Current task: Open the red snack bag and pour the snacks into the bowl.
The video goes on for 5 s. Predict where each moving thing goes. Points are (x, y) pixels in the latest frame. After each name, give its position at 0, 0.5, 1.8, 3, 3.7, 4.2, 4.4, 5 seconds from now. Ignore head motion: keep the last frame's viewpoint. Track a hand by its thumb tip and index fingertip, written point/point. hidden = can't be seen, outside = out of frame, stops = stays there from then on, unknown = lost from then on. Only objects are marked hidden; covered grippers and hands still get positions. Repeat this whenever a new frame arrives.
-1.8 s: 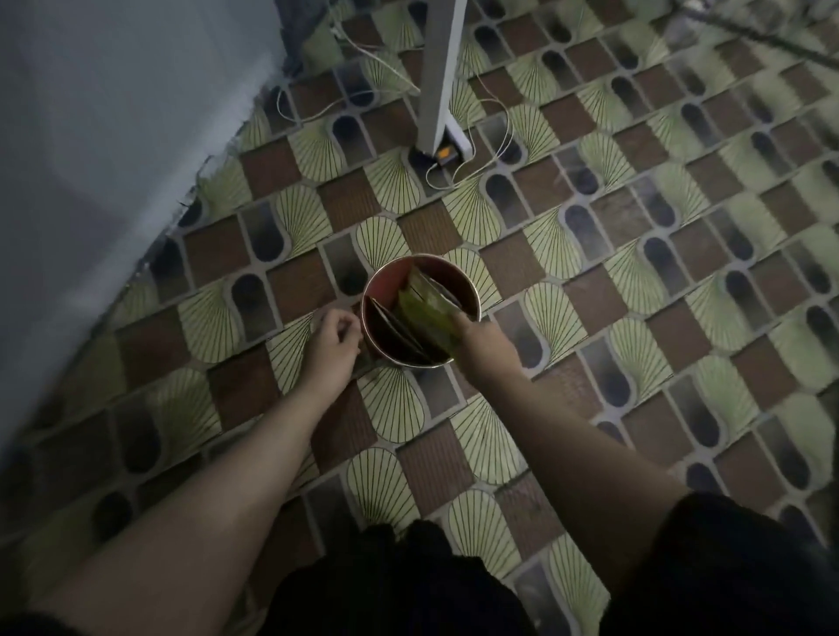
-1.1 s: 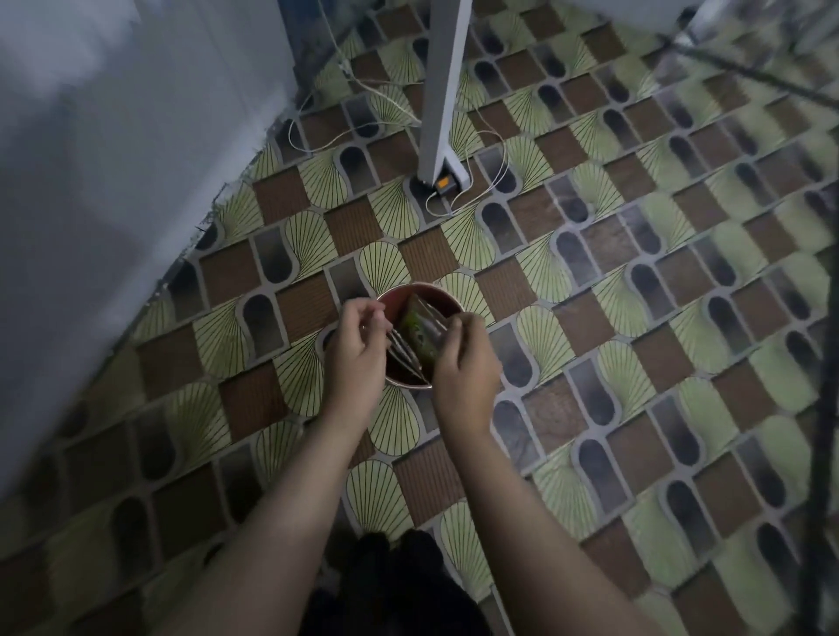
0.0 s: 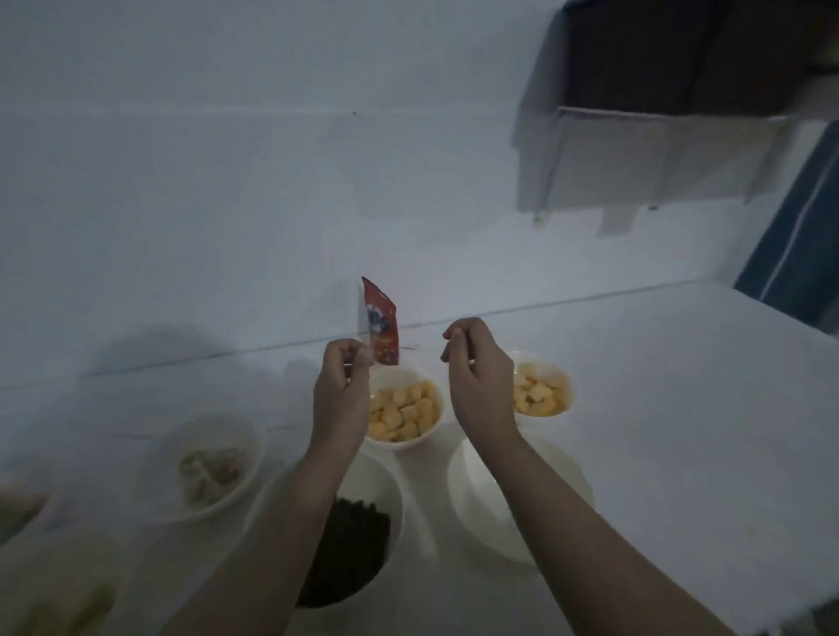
red Nips snack bag: (381, 324) (383, 312) (574, 320) (739, 460) (734, 459) (753, 441) (753, 447) (736, 451)
left hand: (362, 347)/(367, 346) (351, 303)/(357, 312) (554, 291)/(539, 300) (740, 405)/(741, 423) (733, 398)/(751, 419) (774, 425)/(796, 446) (785, 433)/(792, 454) (749, 439)/(750, 456)
right hand: (460, 334)/(445, 342) (389, 311)/(398, 309) (645, 273)/(623, 277) (805, 456)/(771, 438) (805, 448)/(761, 438) (795, 425)/(770, 431) (791, 437)/(778, 450) (770, 448)/(771, 473)

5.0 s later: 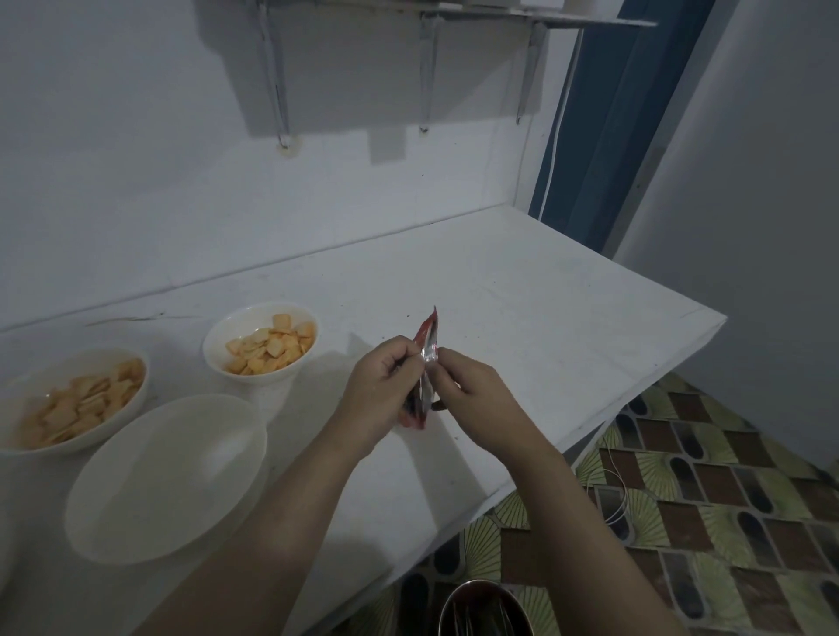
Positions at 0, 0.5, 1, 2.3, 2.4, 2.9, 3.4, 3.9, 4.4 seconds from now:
red Nips snack bag: (423, 371) (431, 368) (435, 336) outside outside (17, 412) (64, 411) (42, 420) (46, 422)
left hand: (416, 359)/(417, 376) (402, 349)/(403, 368) (387, 324)/(407, 342) outside outside outside outside outside outside
right hand: (434, 364)/(434, 388) (470, 342)/(473, 367) (484, 325)/(473, 352) (64, 431)/(91, 456) (80, 442)/(82, 472) (48, 450)/(69, 452) (66, 397)/(73, 383) (124, 394)/(133, 393) (134, 407)/(139, 405)

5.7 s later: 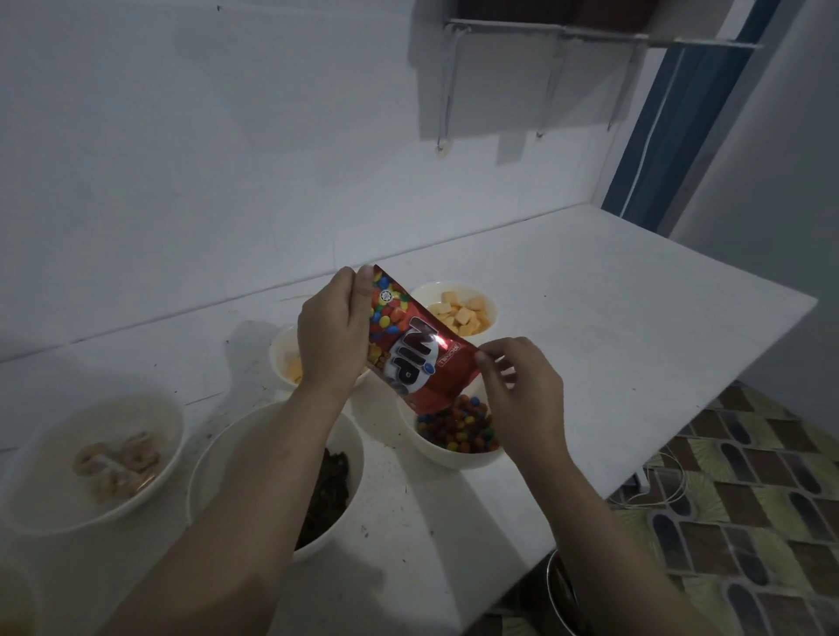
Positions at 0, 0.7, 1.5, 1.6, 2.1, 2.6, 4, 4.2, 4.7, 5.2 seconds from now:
red Nips snack bag: (414, 346) (415, 349) (456, 340) (462, 343) (469, 348) (491, 328) (673, 325) (809, 418) (690, 607) (603, 586)
left hand: (369, 270)/(366, 296) (380, 280)/(371, 309) (418, 302)/(400, 288) (427, 302)/(428, 297) (453, 312)/(445, 298) (464, 367)/(463, 347) (572, 331)/(568, 323) (695, 417)/(692, 416) (633, 574)/(640, 585) (574, 577)/(575, 582)
right hand: (484, 353)/(476, 355) (458, 337)/(449, 336) (510, 331)/(491, 337) (517, 336)/(497, 339) (512, 324)/(499, 313) (531, 293)/(521, 291) (673, 387)/(678, 377) (804, 482)/(805, 471) outside/(718, 621) (619, 613)/(618, 596)

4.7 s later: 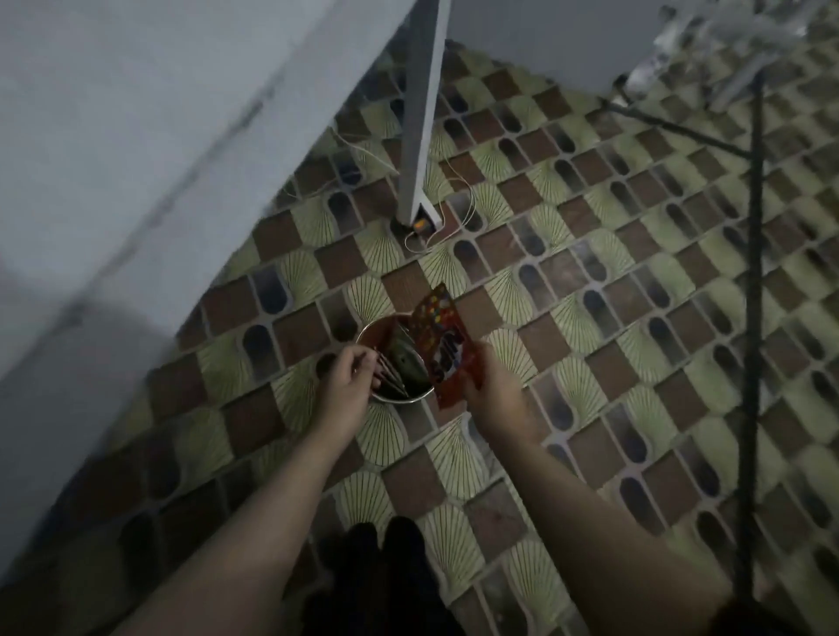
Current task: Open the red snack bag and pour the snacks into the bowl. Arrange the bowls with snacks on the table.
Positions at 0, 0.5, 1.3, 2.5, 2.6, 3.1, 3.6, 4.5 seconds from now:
red Nips snack bag: (444, 346) (401, 348) hidden hidden hidden hidden hidden hidden
left hand: (371, 355)/(382, 362) (364, 363)/(369, 365) (378, 212)/(402, 241) unknown
right hand: (466, 368)/(471, 343) (420, 363)/(416, 348) (476, 235)/(451, 250) unknown

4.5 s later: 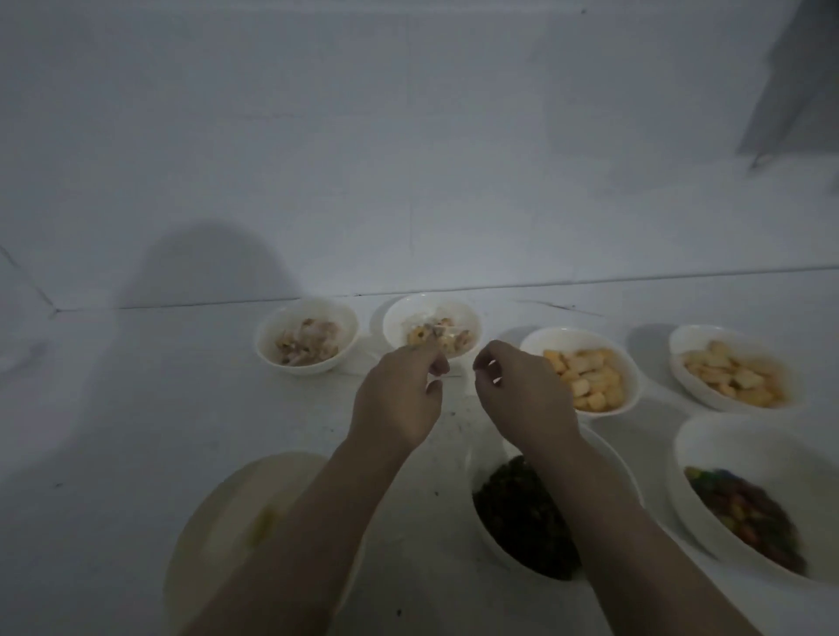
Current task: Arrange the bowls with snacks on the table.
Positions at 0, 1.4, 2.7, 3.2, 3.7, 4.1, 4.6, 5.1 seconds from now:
large white bowl for colorful candies: (758, 501) (758, 501) (765, 486) (700, 414) stops
large white bowl of dark snacks: (551, 505) (551, 505) (561, 494) (554, 410) (576, 433) (564, 433) (521, 412) (521, 415)
large bowl of yellow puffs: (262, 551) (262, 551) (262, 551) (262, 551) (262, 551) (265, 553) (353, 435) (358, 421)
small white bowl of orange crackers: (582, 374) (562, 322) (552, 329) stops
small white bowl of orange crackers: (732, 370) (713, 321) (661, 322) stops
left hand: (436, 378)/(448, 367) (577, 349)/(594, 339) (645, 516)/(628, 515) (596, 448)/(592, 447) (611, 473)/(582, 431) (387, 535)/(335, 511) (396, 471)/(402, 449) (406, 463)/(406, 447)
right hand: (484, 365)/(476, 363) (686, 348)/(654, 338) (725, 521)/(704, 503) (702, 469)/(662, 431) (678, 470)/(652, 435) (539, 499)/(521, 459) (496, 464)/(479, 437) (497, 467)/(477, 438)

